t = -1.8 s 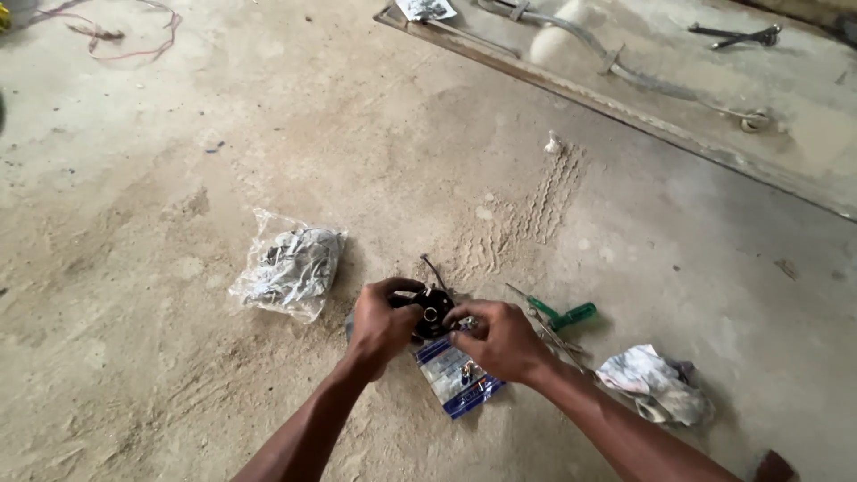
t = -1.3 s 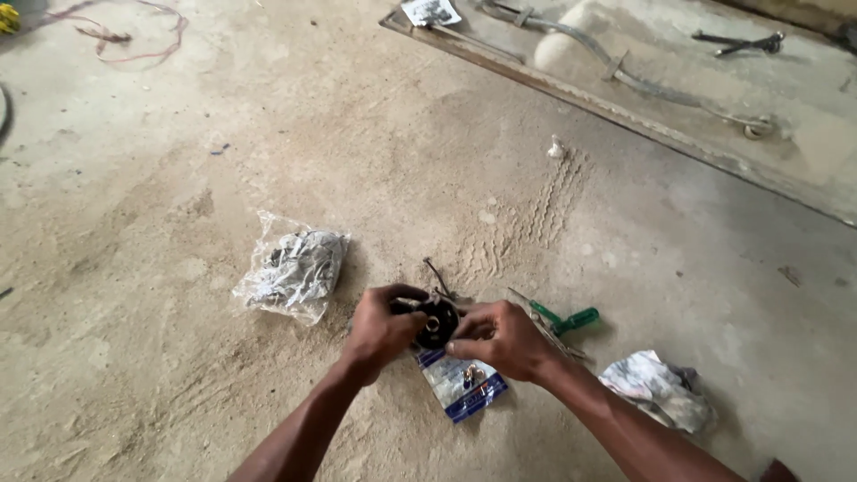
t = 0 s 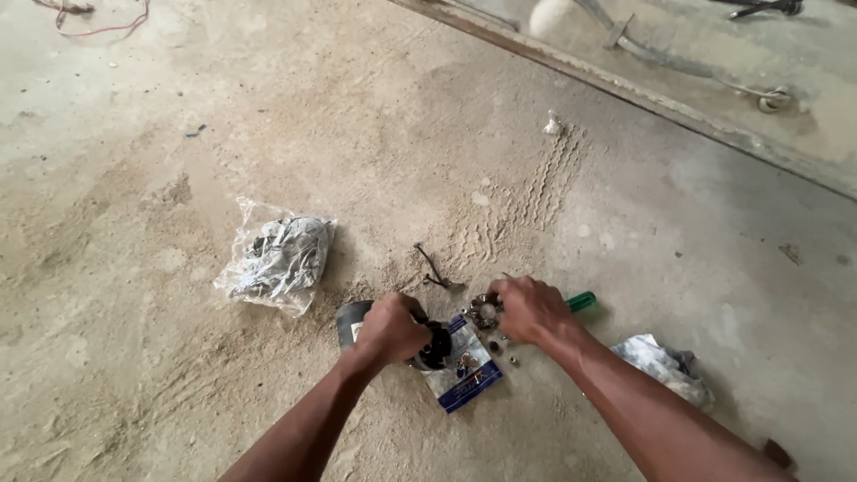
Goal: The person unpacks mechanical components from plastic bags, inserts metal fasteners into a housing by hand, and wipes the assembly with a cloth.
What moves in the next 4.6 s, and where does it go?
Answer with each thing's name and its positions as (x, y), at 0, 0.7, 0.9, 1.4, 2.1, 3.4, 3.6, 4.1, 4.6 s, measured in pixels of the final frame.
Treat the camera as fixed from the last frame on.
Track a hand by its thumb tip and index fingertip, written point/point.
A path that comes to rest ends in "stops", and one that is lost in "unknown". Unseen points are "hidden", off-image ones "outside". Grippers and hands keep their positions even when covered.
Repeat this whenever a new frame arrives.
round black metal housing: (431, 345) (413, 350) stops
metal brush holder ring: (486, 312) (487, 281) (450, 258) (359, 289) (375, 288) hidden hidden hidden hidden
stained white cloth: (666, 368) (666, 368) (666, 368) (666, 368) (666, 368) (386, 247) (382, 261) (400, 249) (398, 256)
left hand: (421, 330)/(425, 321) (413, 280)/(406, 290) (373, 248)/(371, 253) (281, 270)/(285, 273) (347, 240)/(397, 253) (398, 247)/(430, 242) (386, 243)/(416, 241) (400, 251)/(429, 233) (387, 228)/(427, 236)
right hand: (505, 314)/(491, 300) (500, 284)/(499, 273) (468, 254)/(468, 243) (378, 296)/(374, 280) (586, 340)/(607, 321) (412, 239)/(427, 230) (412, 254)/(427, 244) (427, 233)/(442, 230) (429, 238)/(450, 237)

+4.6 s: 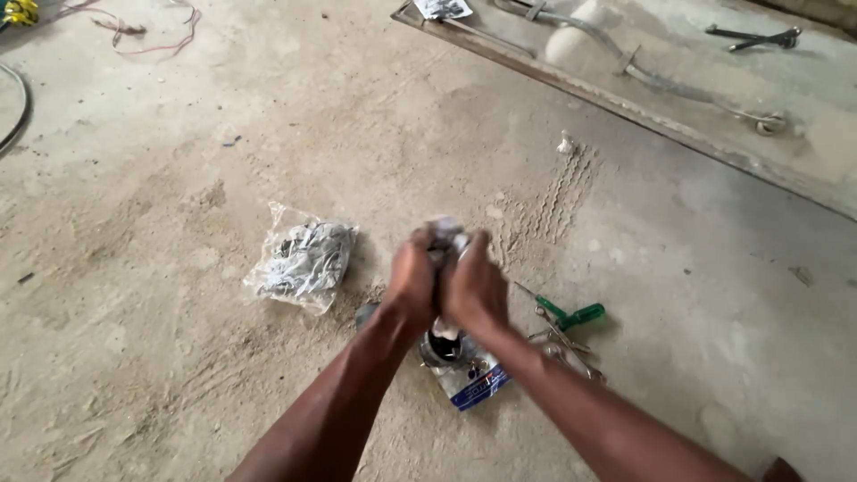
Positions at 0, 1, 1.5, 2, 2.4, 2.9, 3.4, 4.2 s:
metal brush holder ring: hidden (411, 270) (421, 269) (418, 297) (425, 283) (434, 306) (422, 313) (429, 300)
stained white cloth: (447, 244) (422, 247) (452, 228) (423, 260) (463, 244) (451, 259) (454, 287) (492, 260)
left hand: (422, 229)/(458, 239) (413, 242)/(434, 231) (413, 250)/(437, 243) (424, 241)/(452, 249) (418, 252)/(443, 266) (432, 255)/(467, 270) (433, 270)/(454, 293) (425, 234)/(453, 281)
right hand: (459, 242)/(478, 242) (426, 277)/(429, 233) (453, 247)/(462, 211) (441, 285)/(424, 243) (456, 253)/(456, 238) (456, 280)/(448, 249) (455, 315)/(449, 269) (490, 238)/(481, 241)

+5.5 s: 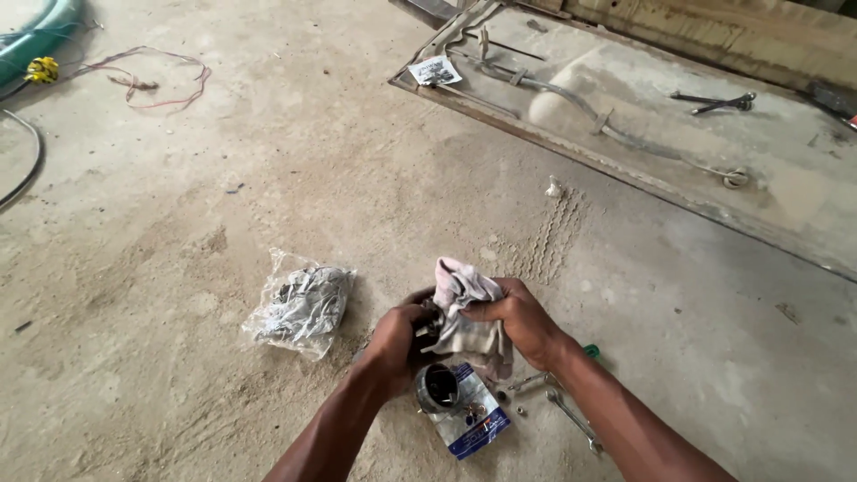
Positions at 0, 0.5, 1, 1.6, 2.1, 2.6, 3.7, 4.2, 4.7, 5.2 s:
round black metal housing: (438, 388) (438, 388) (438, 388) (438, 388) (438, 388) (438, 388) (438, 388) (438, 388) (444, 383) (428, 346)
metal brush holder ring: (427, 321) (405, 319) (410, 316) (410, 310) (410, 309) (425, 322) (416, 335) (477, 346) (505, 378) (488, 339)
stained white cloth: (469, 311) (478, 293) (426, 299) (440, 313) (441, 298) (449, 318) (650, 385) stops
left hand: (423, 310)/(443, 295) (386, 287)/(430, 283) (397, 291)/(429, 291) (401, 290)/(432, 288) (397, 292)/(424, 288) (419, 305)/(440, 304) (411, 294)/(433, 313) (470, 298)/(457, 315) (436, 369)/(427, 355) (421, 329)/(436, 321)
right hand: (462, 307)/(451, 303) (483, 282)/(464, 267) (419, 304)/(422, 295) (441, 333)/(421, 320) (431, 309)/(434, 300) (433, 311)/(431, 306) (539, 357)/(558, 350) (477, 337)/(455, 337) (503, 371)/(494, 363) (495, 332)/(467, 322)

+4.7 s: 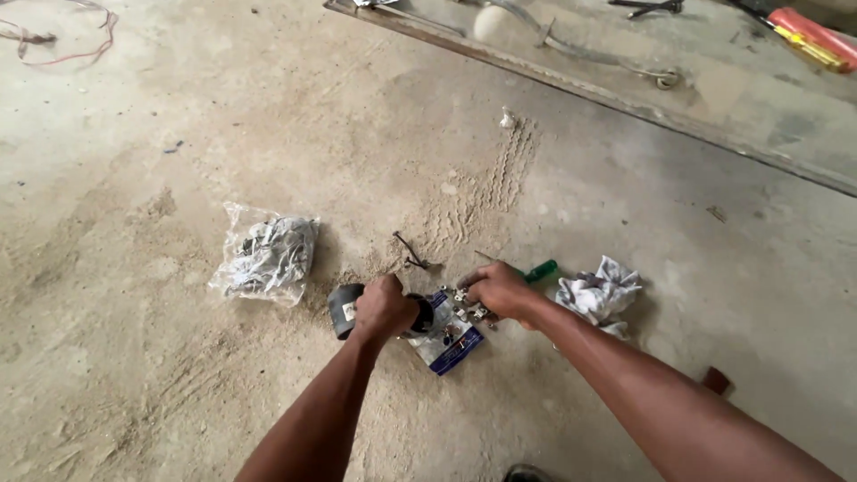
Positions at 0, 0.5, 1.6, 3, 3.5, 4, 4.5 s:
round black metal housing: (415, 313) (395, 276) (415, 293) (404, 283) (403, 282) (407, 276) (408, 272)
metal brush holder ring: (471, 303) (451, 267) (441, 263) (429, 273) (429, 275) (432, 262) (436, 272)
left hand: (407, 304)/(398, 293) (388, 265)/(401, 258) (409, 282)/(411, 274) (412, 279)/(416, 263) (413, 282)/(412, 261) (411, 284)/(407, 258) (402, 276)/(401, 255)
right hand: (469, 296)/(460, 291) (458, 260)/(431, 254) (437, 249)/(422, 247) (427, 277)/(419, 252) (427, 276)/(427, 259) (434, 272)/(434, 250) (452, 267)/(444, 264)

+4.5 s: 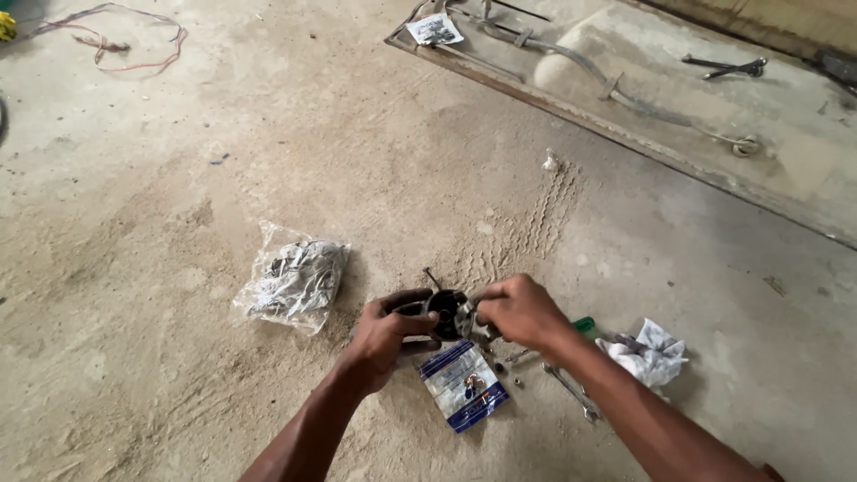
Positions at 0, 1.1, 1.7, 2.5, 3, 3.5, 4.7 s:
left hand: (432, 321)/(432, 296) (427, 328)/(439, 301) (430, 333)/(447, 299) (434, 331)/(443, 299) (439, 328)/(448, 296) stops
right hand: (485, 316)/(477, 310) (461, 323)/(467, 306) (460, 322)/(456, 312) (458, 319)/(466, 283) (459, 313)/(460, 281) (459, 315)/(459, 296) (459, 326)/(454, 299)

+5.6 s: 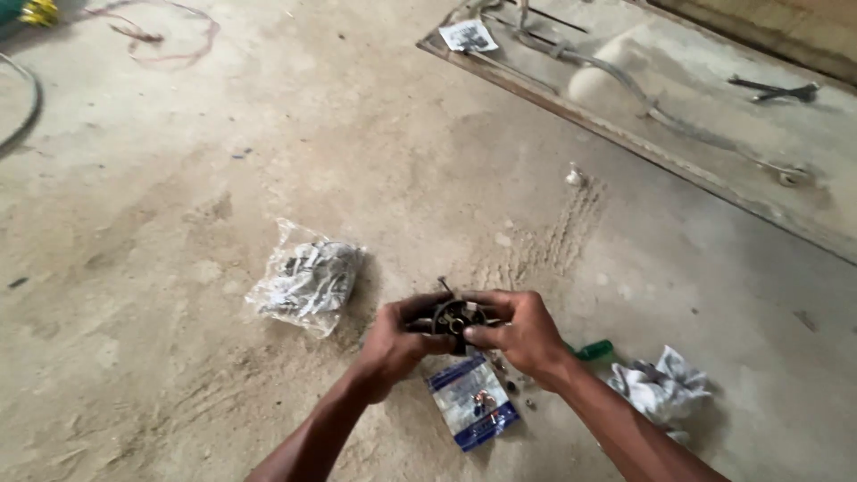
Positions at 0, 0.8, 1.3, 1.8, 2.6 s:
left hand: (451, 346)/(450, 296) (448, 343)/(451, 298) (451, 338)/(451, 296) (452, 341)/(450, 298) (456, 305)/(445, 314)
right hand: (470, 336)/(462, 298) (464, 324)/(458, 302) (468, 320)/(463, 302) (467, 319)/(461, 305) (481, 325)/(458, 309)

